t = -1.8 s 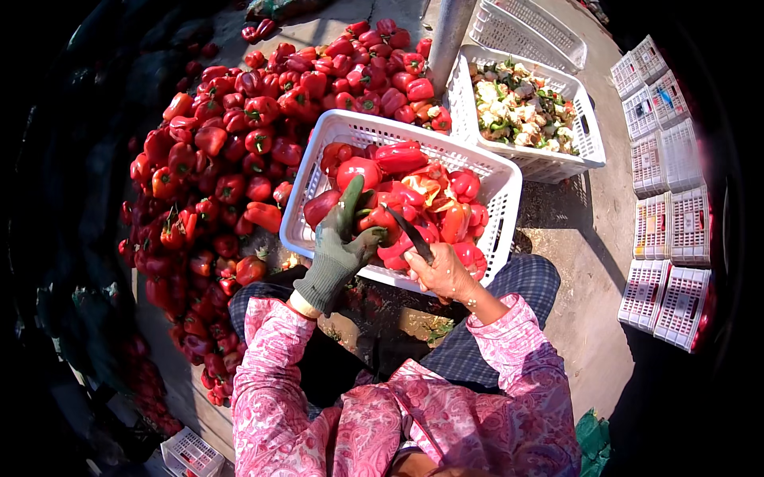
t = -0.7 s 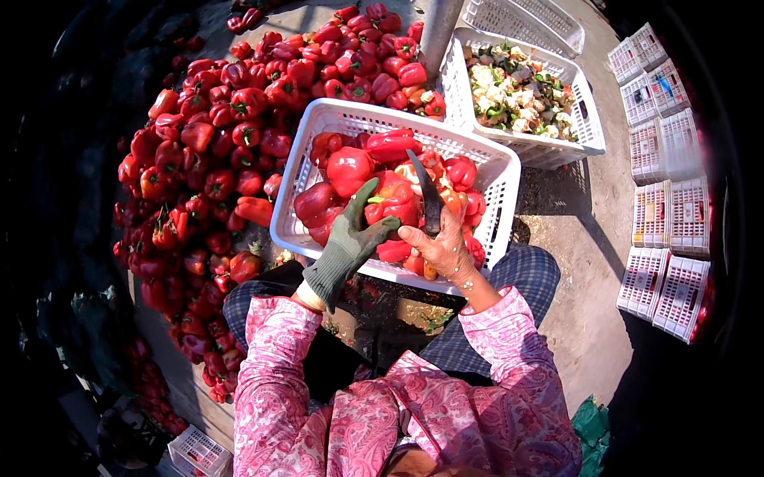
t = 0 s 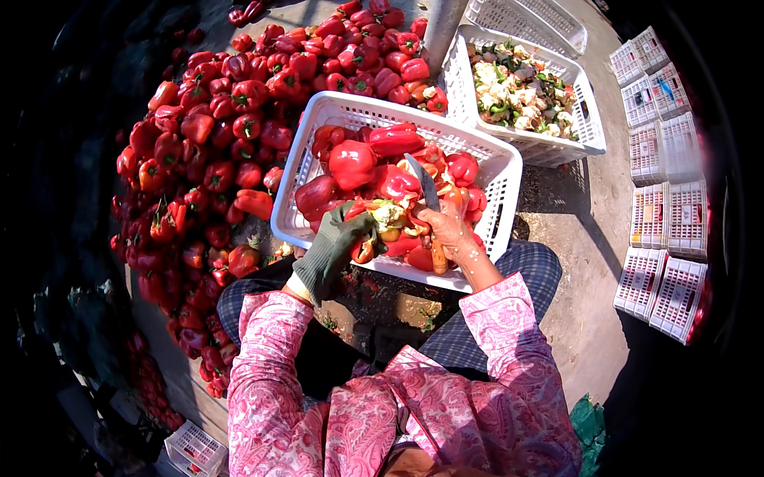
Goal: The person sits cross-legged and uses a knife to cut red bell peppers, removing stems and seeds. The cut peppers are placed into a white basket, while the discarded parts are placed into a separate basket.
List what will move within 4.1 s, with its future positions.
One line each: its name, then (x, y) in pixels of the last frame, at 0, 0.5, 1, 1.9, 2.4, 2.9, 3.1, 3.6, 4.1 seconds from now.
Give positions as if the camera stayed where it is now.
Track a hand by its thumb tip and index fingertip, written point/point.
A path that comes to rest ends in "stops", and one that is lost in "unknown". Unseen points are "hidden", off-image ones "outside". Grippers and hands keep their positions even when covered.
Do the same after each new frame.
curved knife with wooden handle: (433, 210) (418, 222) (449, 203) (464, 200) (499, 206) (476, 213) (474, 211) (570, 146) (504, 179)
red bell pepper with yellow-green patch: (389, 227) (395, 228) (399, 219) (411, 228) (439, 206) hidden hidden hidden hidden
pepper core with curved green stem: (388, 216) (401, 212) (415, 208) (434, 211) (468, 195) (449, 215) (452, 210) hidden hidden
left hand: (370, 220)/(381, 209) (387, 233)/(396, 205) (378, 208)/(384, 189) (413, 248)/(414, 229) (452, 220)/(444, 166) (440, 227)/(439, 220) (444, 223)/(444, 219) (473, 192)/(463, 167) (237, 267)/(222, 269)
right hand: (418, 209)/(412, 208) (397, 233)/(403, 215) (434, 194)/(426, 191) (434, 203)/(440, 202) (477, 196)/(485, 194) (454, 225)/(453, 204) (455, 215)/(461, 199) (567, 117)/(570, 128) (492, 162)/(486, 166)

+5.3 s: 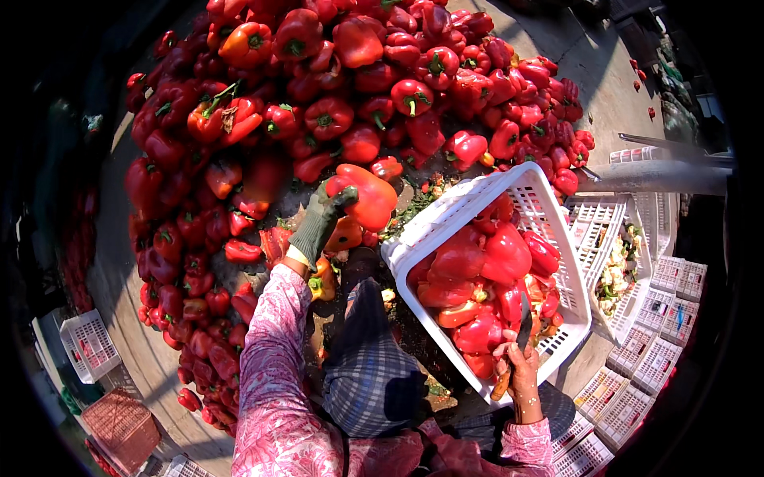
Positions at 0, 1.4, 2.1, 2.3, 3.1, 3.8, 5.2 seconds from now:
curved knife with wooden handle: (521, 342) (544, 355) (533, 370) (529, 363) (561, 344) (574, 352) (520, 355)
long orange-red bell pepper: (364, 197) (533, 322) (532, 335) (530, 343) (544, 344) (562, 327) hidden
tapered red bell pepper: (242, 250) hidden hidden hidden hidden hidden (258, 251)
left hand: (350, 192)/(348, 184) (540, 327)/(532, 310) (514, 340)/(527, 310) (528, 338)/(529, 321) (546, 354)/(546, 330) (545, 338)/(556, 302) (246, 253)/(245, 252)
right hand: (514, 344)/(507, 334) (535, 357)/(542, 324) (516, 371)/(547, 342) (519, 363)/(533, 342) (554, 344)/(558, 330) (572, 340)/(577, 335) (512, 346)/(509, 340)

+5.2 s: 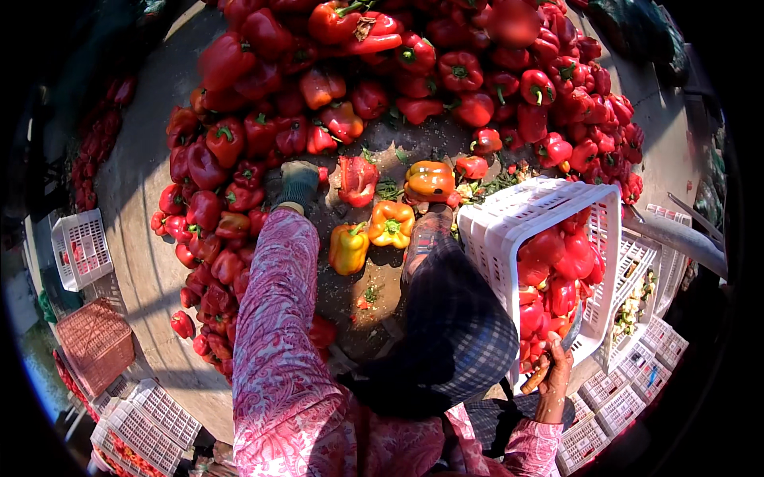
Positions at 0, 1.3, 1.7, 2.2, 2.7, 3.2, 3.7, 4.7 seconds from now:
curved knife with wooden handle: (561, 348) (577, 362) (575, 363) (592, 369) (586, 368) (583, 367) (593, 370) (568, 351)
tapered red bell pepper: (313, 176) (578, 263) (580, 243) (561, 314) (570, 308) (564, 303) (568, 314) (556, 295)
left hand: (309, 175)/(306, 172) (610, 316)/(607, 305) (619, 290)/(612, 279) (600, 343)/(594, 337) (587, 334)/(605, 314) (576, 353)/(584, 340) (574, 341)/(581, 325) (569, 355)/(562, 346)
right hand: (558, 338)/(553, 333) (575, 366)/(573, 360) (568, 366)/(567, 357) (594, 365)/(586, 363) (593, 360)/(587, 354) (584, 360)/(578, 358) (599, 360)/(590, 360) (571, 346)/(565, 330)

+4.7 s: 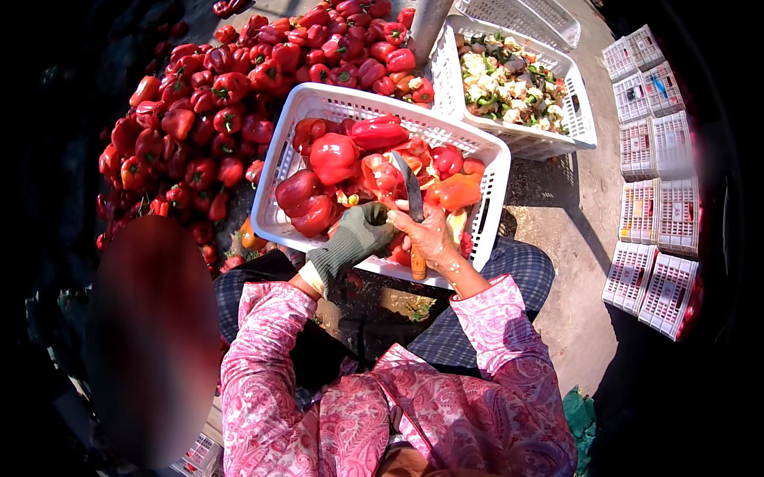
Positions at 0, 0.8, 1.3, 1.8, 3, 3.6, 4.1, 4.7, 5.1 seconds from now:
curved knife with wooden handle: (417, 215) (491, 197) (421, 221) (416, 214) (407, 204) (389, 207) (389, 220) (303, 188) (396, 206)
ridged red bell pepper: hidden hidden (202, 265) (202, 265) (202, 265) (210, 277) (238, 275) (258, 179) (335, 186)
split pale red pepper: hidden hidden (231, 271) (231, 271) (255, 173) hidden hidden hidden hidden
left hand: (401, 222)/(397, 222) (494, 87)/(496, 75) (179, 241)/(173, 234) (245, 276)/(244, 287) (223, 233)/(214, 223) (224, 275)/(215, 274) (241, 275)/(239, 276) (236, 210)/(247, 173) (339, 209)/(328, 194)
right hand: (393, 214)/(393, 206) (481, 181)/(472, 179) (407, 221)/(405, 212) (402, 216)/(406, 209) (392, 204)/(395, 196) (374, 212)/(383, 201) (377, 227)/(384, 217) (278, 199)/(284, 176) (373, 217)/(377, 204)

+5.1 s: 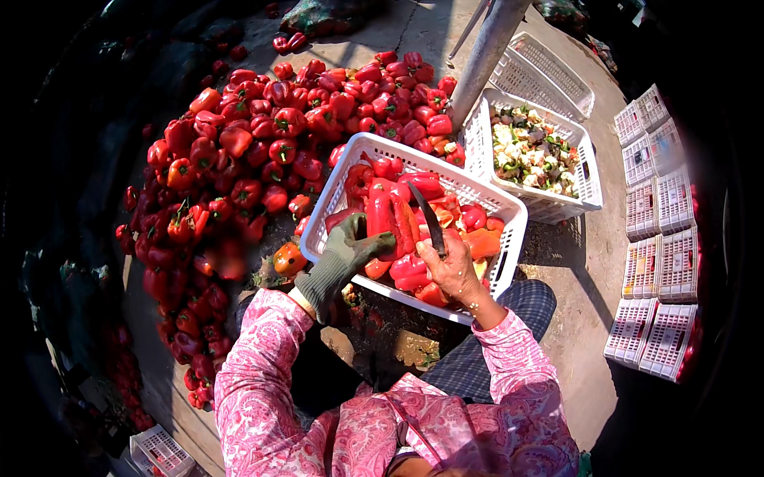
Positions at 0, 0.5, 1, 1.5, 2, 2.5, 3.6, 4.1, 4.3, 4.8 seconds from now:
curved knife with wooden handle: (437, 242) (438, 248) (429, 258) (450, 241) (456, 243) (440, 245) (507, 195) (460, 234) (454, 239) (404, 246)
ridged red bell pepper: (389, 219) (398, 209) (391, 201) (419, 232) (419, 235) (416, 235) (419, 248) hidden hidden hidden
large long red bell pepper: (228, 248) (228, 248) (228, 248) (228, 248) (228, 248) (228, 248) (228, 248) (223, 219) (230, 214) (276, 228)
left hand: (392, 238)/(382, 226) (408, 233)/(391, 214) (383, 208)/(383, 211) (411, 234)/(406, 227) (405, 263)/(405, 240) (393, 229)/(411, 231) (414, 256)/(411, 236) (224, 214)/(214, 204) (230, 211)/(223, 205) (268, 241)/(274, 235)
right hand: (419, 248)/(421, 239) (425, 253)/(426, 249) (421, 263)/(424, 266) (431, 242)/(431, 234) (448, 235)/(445, 240) (417, 249)/(420, 231) (496, 179)/(493, 179) (448, 223)/(450, 225) (442, 231)/(445, 232) (387, 250)/(390, 240)

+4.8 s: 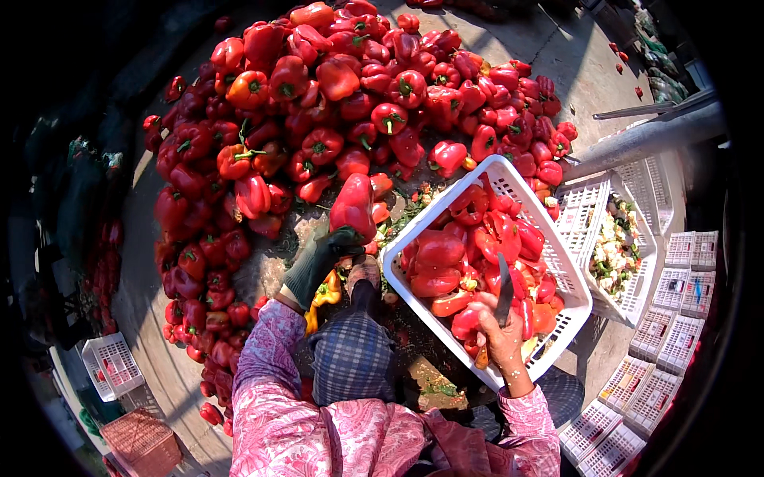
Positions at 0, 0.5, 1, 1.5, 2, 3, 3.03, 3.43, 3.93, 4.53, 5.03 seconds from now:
curved knife with wooden handle: (500, 314) (554, 317) (568, 360) (569, 348) (551, 336) (542, 334) (543, 335) (543, 322) (524, 332) (572, 327) (554, 320)
large long red bell pepper: (352, 209) (541, 292) (549, 332) (544, 338) (546, 308) (543, 306) (542, 307) (527, 312) (532, 318) (531, 307) (517, 326)
pepper core with short green stem: hidden hidden hidden hidden hidden hidden hidden (505, 332) (516, 329) (569, 305) hidden
left hand: (344, 230)/(352, 223) (517, 303)/(512, 294) (514, 342)/(528, 316) (541, 358)/(550, 324) (534, 328)/(529, 282) (537, 304)/(529, 284) (537, 306)/(529, 286) (512, 329)/(520, 303) (520, 352)/(532, 299) (508, 302)/(512, 294) (494, 335)/(512, 317)
right hand: (484, 312)/(486, 295) (527, 320)/(538, 291) (541, 374)/(548, 365) (546, 360)/(548, 353) (538, 337)/(534, 332) (529, 334)/(533, 303) (531, 333)/(531, 304) (550, 303)/(540, 306) (499, 338)/(515, 316) (587, 313)/(578, 302) (535, 325)/(535, 322)

